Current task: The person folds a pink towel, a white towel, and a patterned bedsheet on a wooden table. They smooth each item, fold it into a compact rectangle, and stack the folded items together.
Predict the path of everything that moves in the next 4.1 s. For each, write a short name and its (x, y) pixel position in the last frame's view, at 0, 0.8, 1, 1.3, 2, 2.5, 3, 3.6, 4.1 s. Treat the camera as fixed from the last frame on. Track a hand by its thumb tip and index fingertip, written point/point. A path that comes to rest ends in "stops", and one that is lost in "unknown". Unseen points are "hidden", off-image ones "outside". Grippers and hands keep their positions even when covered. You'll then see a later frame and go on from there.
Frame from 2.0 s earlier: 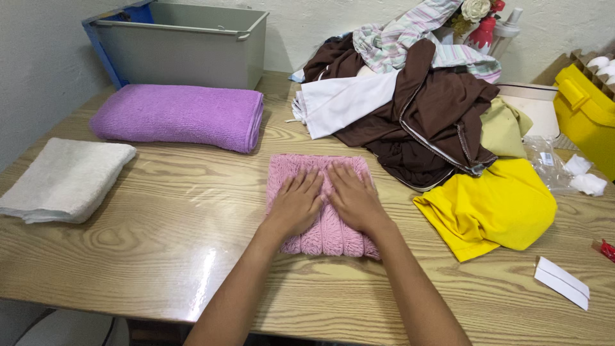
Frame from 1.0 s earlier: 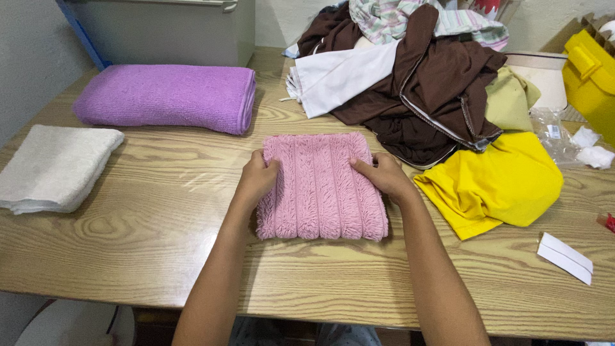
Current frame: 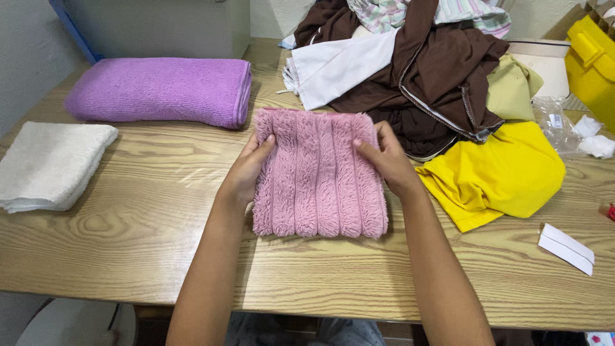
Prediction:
fluffy pink ribbed towel: (319, 174) (323, 181) (323, 184) (323, 182) (323, 188) (322, 188) (322, 186) (322, 188) (321, 192)
left hand: (272, 138)/(274, 124) (280, 154)/(286, 142) (279, 165)/(270, 146) (274, 147)/(263, 150) (269, 161)/(269, 157) (279, 148)/(269, 140) (271, 142)/(267, 150) (269, 144)/(268, 154) (274, 152)/(263, 155)
right hand: (357, 143)/(364, 139) (357, 158)/(370, 137) (353, 169)/(374, 143) (364, 141)/(368, 149) (357, 162)/(359, 147) (354, 157)/(368, 148) (356, 141)/(360, 128) (354, 139)/(359, 135) (353, 147)/(356, 152)

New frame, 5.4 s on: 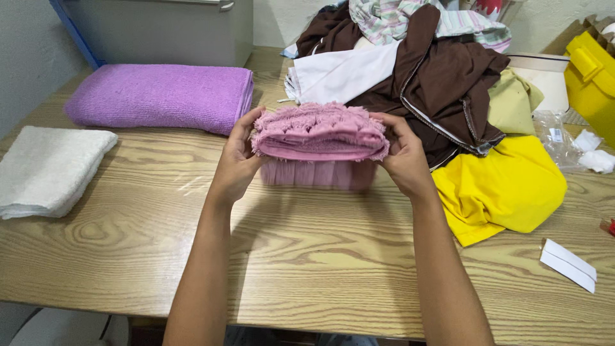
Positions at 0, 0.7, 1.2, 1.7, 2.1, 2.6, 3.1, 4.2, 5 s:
fluffy pink ribbed towel: (320, 144) (320, 177) (327, 177) (327, 177) (327, 177) (327, 177) (327, 177) (325, 178) (318, 185)
left hand: (276, 153)/(263, 112) (281, 201)/(288, 186) (315, 166)/(317, 154) (325, 184)/(320, 157) (322, 183)/(312, 153) (311, 162)/(303, 138) (324, 186)/(316, 158) (283, 166)/(268, 167) (271, 173)/(267, 165)
right hand: (364, 151)/(373, 117) (373, 206)/(361, 189) (348, 144)/(346, 141) (332, 174)/(337, 148) (346, 171)/(355, 144) (345, 160)/(354, 129) (332, 176)/(335, 149) (357, 168)/(363, 149) (350, 187)/(354, 162)

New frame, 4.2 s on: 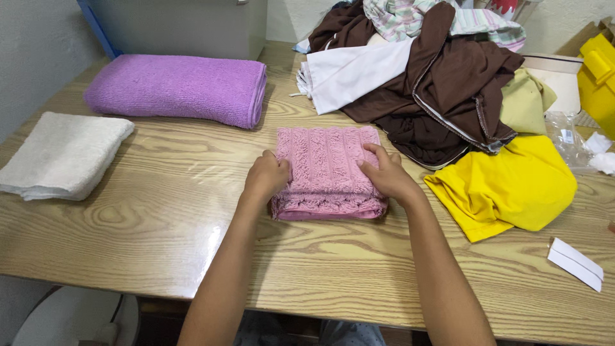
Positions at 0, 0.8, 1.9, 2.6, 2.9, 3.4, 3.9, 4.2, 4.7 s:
fluffy pink ribbed towel: (328, 173) (320, 179) (327, 191) stops
folded white towel: (67, 156) (67, 156) (67, 156) (67, 156) (75, 151) (77, 155) (94, 176) (114, 191) (204, 151)
left hand: (286, 160)/(270, 160) (273, 166)/(269, 159) (275, 185)/(269, 166) (69, 169)/(51, 158) (54, 167)/(22, 157) (49, 166)/(20, 167) (67, 191)/(69, 197) (84, 190)/(89, 197) (167, 151)/(172, 143)
right hand: (360, 163)/(366, 145) (352, 182)/(357, 157) (318, 175)/(321, 155) (153, 169)/(160, 164) (104, 170)/(121, 169) (108, 177)/(139, 143) (147, 194)/(153, 193) (152, 193)/(157, 197) (245, 156)/(258, 124)

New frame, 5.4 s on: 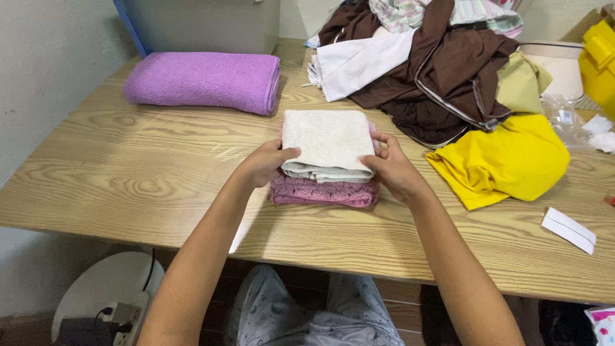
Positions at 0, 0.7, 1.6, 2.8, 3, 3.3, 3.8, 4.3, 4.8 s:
fluffy pink ribbed towel: (325, 191) (325, 191) (330, 196) (239, 188) (221, 186) (198, 182) (167, 172) (151, 168) (144, 162)
folded white towel: (327, 143) (333, 143) (330, 147) (232, 138) (204, 134) (184, 129) (152, 118) (137, 114) (127, 120)
left hand: (299, 150)/(299, 149) (338, 136)/(330, 116) (313, 161)/(295, 141) (205, 153)/(194, 140) (192, 148)/(183, 137) (168, 147)/(164, 132) (129, 137)/(127, 122) (111, 131)/(110, 116) (113, 139)/(105, 121)
right hand: (361, 158)/(371, 134) (344, 136)/(346, 119) (350, 162)/(360, 138) (242, 156)/(261, 127) (212, 154)/(233, 124) (188, 151)/(212, 121) (153, 140)/(180, 112) (134, 136)/(163, 107) (133, 149)/(153, 117)

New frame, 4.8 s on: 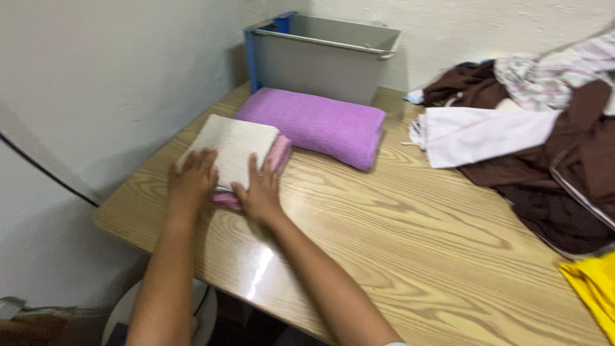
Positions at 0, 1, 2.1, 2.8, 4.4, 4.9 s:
thin white frayed cloth: (480, 135) (480, 135) (480, 135) (473, 139) (482, 157) (412, 268)
left hand: (215, 169)/(212, 151) (387, 207)/(388, 194) (443, 161)/(447, 138) (439, 170)/(444, 167) unknown
right hand: (232, 184)/(255, 155) (400, 229)/(396, 219) (512, 149)/(505, 134) (524, 160)/(515, 152) outside (489, 260)/(484, 249)

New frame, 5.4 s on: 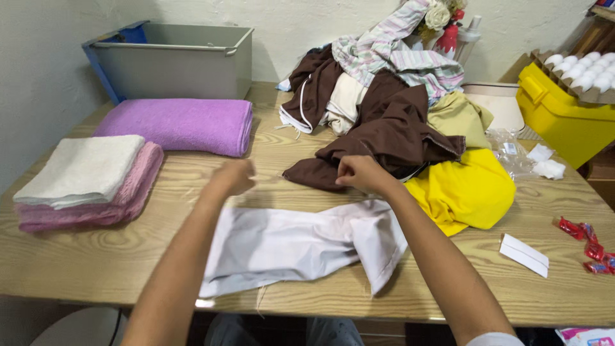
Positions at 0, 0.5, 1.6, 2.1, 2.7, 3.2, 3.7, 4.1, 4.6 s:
brown garment with zipper: (384, 133) (377, 133) (394, 104) (442, 66) (425, 99) (424, 102) (440, 117) stops
left hand: (251, 186)/(251, 175) (330, 174)/(326, 144) (361, 120)/(369, 97) (413, 84)/(436, 65) (406, 130)/(423, 117) (382, 137)/(400, 118) (325, 142)/(336, 131) (276, 187)/(280, 174) (283, 224)/(276, 208)
right hand: (338, 185)/(343, 177) (384, 160)/(382, 125) (419, 128)/(406, 107) (464, 80)/(454, 62) (454, 131)/(444, 114) (445, 140)/(444, 106) (366, 153)/(353, 122) (315, 203)/(305, 182) (318, 217)/(317, 200)

